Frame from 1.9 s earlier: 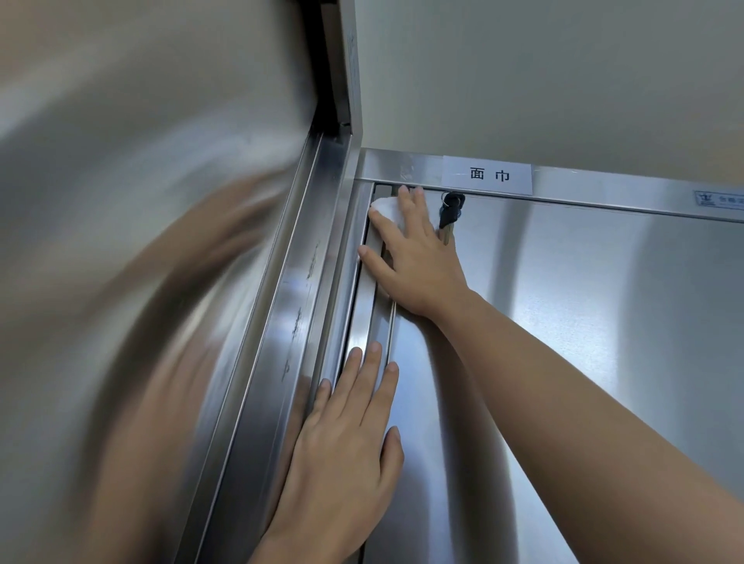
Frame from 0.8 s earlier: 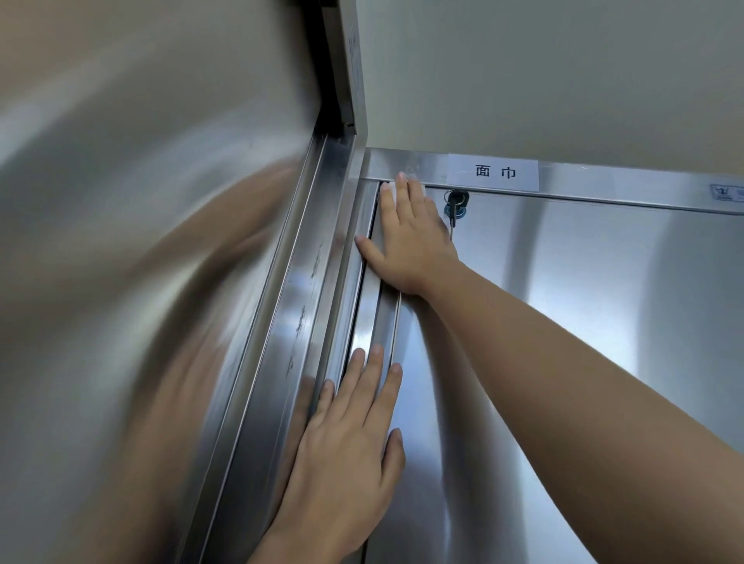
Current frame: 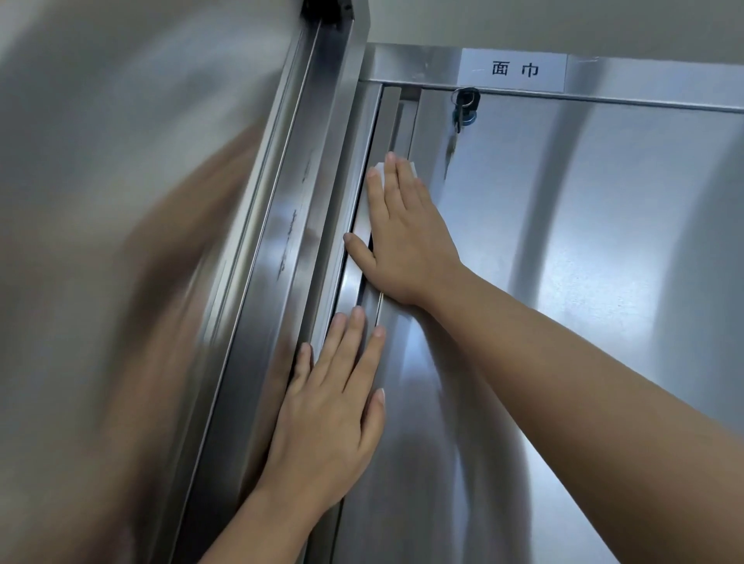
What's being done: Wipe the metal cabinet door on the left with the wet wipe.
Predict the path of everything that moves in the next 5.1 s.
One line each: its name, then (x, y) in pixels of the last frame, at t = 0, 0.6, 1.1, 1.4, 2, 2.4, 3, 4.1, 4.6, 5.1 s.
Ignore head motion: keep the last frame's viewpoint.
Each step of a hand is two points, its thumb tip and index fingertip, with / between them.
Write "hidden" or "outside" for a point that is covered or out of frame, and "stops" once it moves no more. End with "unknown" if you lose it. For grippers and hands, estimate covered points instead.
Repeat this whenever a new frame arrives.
white wet wipe: (395, 180) (389, 247) (384, 239) (376, 271) (375, 287) (364, 342) (356, 370) (340, 454) (334, 484) (334, 461)
left hand: (374, 384)/(374, 326) (372, 440)/(362, 374) (371, 460)/(360, 387) (370, 461)/(359, 388) (367, 464)/(359, 393) (361, 498)/(352, 425) outside/(342, 500) outside outside outside
right hand: (348, 226)/(375, 162) (343, 310)/(354, 233) (357, 313)/(352, 235) (366, 324)/(353, 247) (357, 327)/(347, 257) (360, 391)/(336, 319) (344, 417)/(330, 341) (320, 510)/(313, 426) (316, 556)/(303, 465) (325, 544)/(310, 456)

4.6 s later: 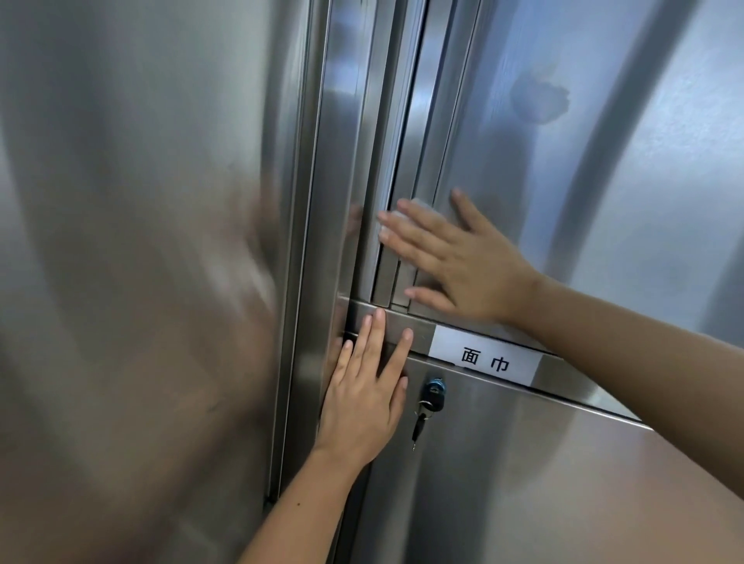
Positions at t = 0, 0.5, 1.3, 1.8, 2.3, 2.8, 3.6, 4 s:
white wet wipe: (416, 236) (416, 219) (416, 248) (421, 257) (415, 284) (422, 260) (460, 93) outside
left hand: (400, 373)/(401, 324) (399, 375)/(401, 326) (400, 374)/(401, 324) (399, 376)/(402, 328) (398, 376)/(400, 329) (404, 315)/(391, 272) (436, 224)/(412, 172) (462, 139)/(448, 57)
right hand: (404, 281)/(388, 224) (410, 274)/(394, 217) (432, 301)/(406, 251) (428, 307)/(417, 261) (423, 338)/(412, 289) (430, 318)/(416, 275) (471, 123)/(456, 90) (489, 25)/(473, 5)

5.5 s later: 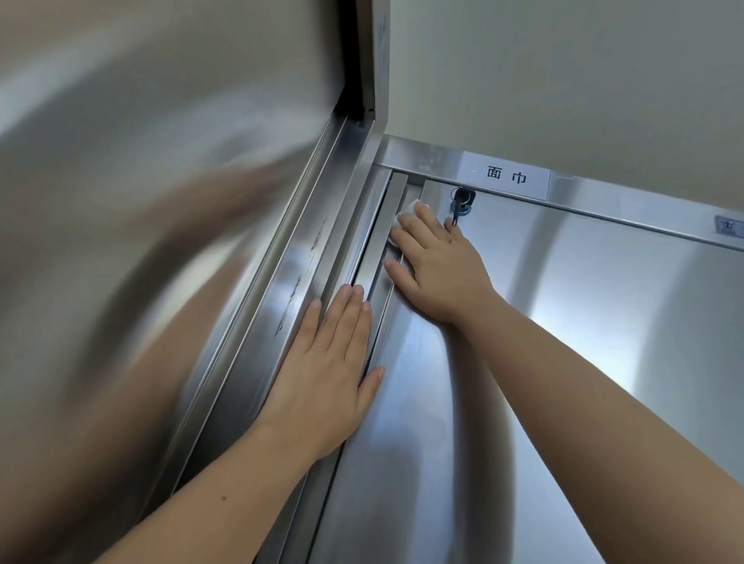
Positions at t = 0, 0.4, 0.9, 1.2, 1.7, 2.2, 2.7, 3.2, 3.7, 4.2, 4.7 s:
white wet wipe: (408, 222) (419, 192) (415, 204) (419, 190) (404, 246) (382, 319) (356, 394) (326, 480) outside outside outside
left hand: (377, 357)/(352, 310) (377, 360)/(354, 314) (373, 368)/(352, 323) (373, 370)/(351, 322) (362, 432)/(341, 365) (337, 506)/(318, 426) outside/(294, 485) outside outside outside outside
right hand: (387, 256)/(392, 227) (383, 222)/(406, 187) (373, 240)/(404, 206) (374, 216)/(411, 186) (360, 289)/(386, 247) (334, 376)/(362, 320) (304, 470)/(338, 397) outside/(313, 496) outside outside outside

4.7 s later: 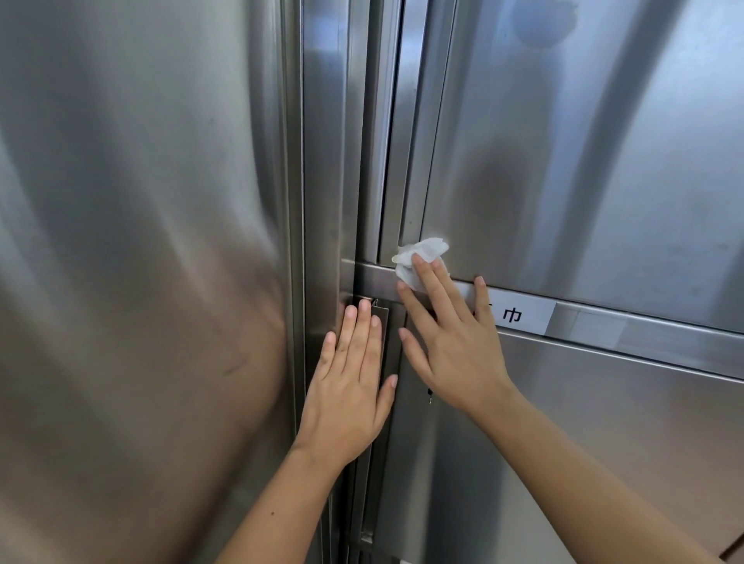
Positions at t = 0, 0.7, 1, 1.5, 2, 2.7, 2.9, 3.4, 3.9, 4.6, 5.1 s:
white wet wipe: (420, 262) (449, 255) (449, 252) (440, 310) (404, 368) (387, 336) (389, 316) (390, 320) (403, 338) (400, 322) (399, 325)
left hand: (388, 368)/(367, 316) (402, 364)/(376, 312) (402, 366)/(377, 313) (400, 394)/(375, 338) (380, 434)/(360, 383) (353, 439)/(344, 387) (353, 439)/(344, 385) (364, 397)/(357, 346) (379, 345)/(387, 306) (382, 332)/(382, 292) (381, 336)/(381, 295)
right hand: (406, 321)/(409, 277) (432, 311)/(434, 262) (421, 308)/(431, 263) (434, 369)/(439, 323) (395, 428)/(403, 380) (370, 385)/(380, 344) (372, 366)/(380, 325) (371, 373)/(380, 330) (378, 380)/(390, 338) (372, 367)/(391, 320) (366, 372)/(387, 327)

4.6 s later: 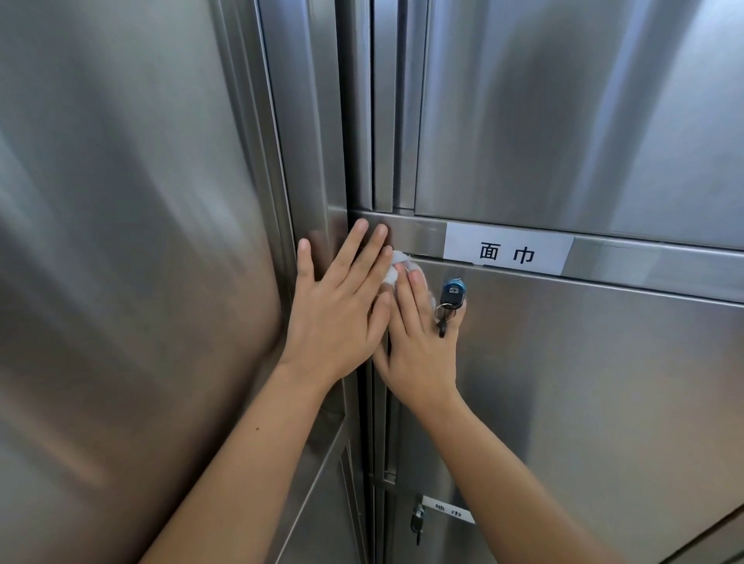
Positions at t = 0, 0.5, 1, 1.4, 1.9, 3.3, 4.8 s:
white wet wipe: (405, 272) (404, 276) (393, 314) (385, 322) (377, 351) (376, 359) (380, 462)
left hand: (381, 282)/(381, 240) (381, 286)/(381, 244) (362, 328)/(368, 282) (358, 370)/(351, 319) (367, 414)/(348, 368) (380, 433)/(354, 400) (395, 517)/(358, 478)
right hand: (378, 320)/(394, 270) (372, 325)/(392, 279) (381, 361)/(390, 315) (386, 366)/(385, 317) (392, 394)/(382, 344) (393, 396)/(382, 352) (404, 489)/(382, 462)

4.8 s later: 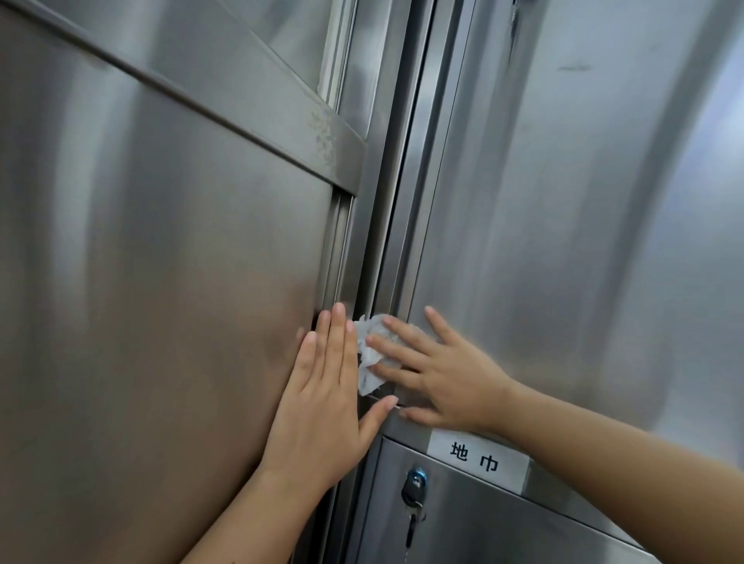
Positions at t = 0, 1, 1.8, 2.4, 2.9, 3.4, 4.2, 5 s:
white wet wipe: (374, 351) (378, 376) (402, 241) (424, 97) (428, 41) (473, 34) (477, 24) (475, 8)
left hand: (393, 379)/(343, 322) (393, 399)/(344, 329) (394, 326)/(363, 275) (443, 219)/(389, 171) (444, 253)/(391, 179) (449, 245)/(392, 177) (445, 260)/(392, 179) (446, 266)/(396, 186)
right hand: (403, 406)/(377, 355) (409, 417)/(383, 373) (417, 288)/(391, 247) (427, 149)/(412, 96) (429, 104)/(419, 49) (481, 90)/(485, 66) (452, 94)/(446, 43) (453, 74)/(459, 29)

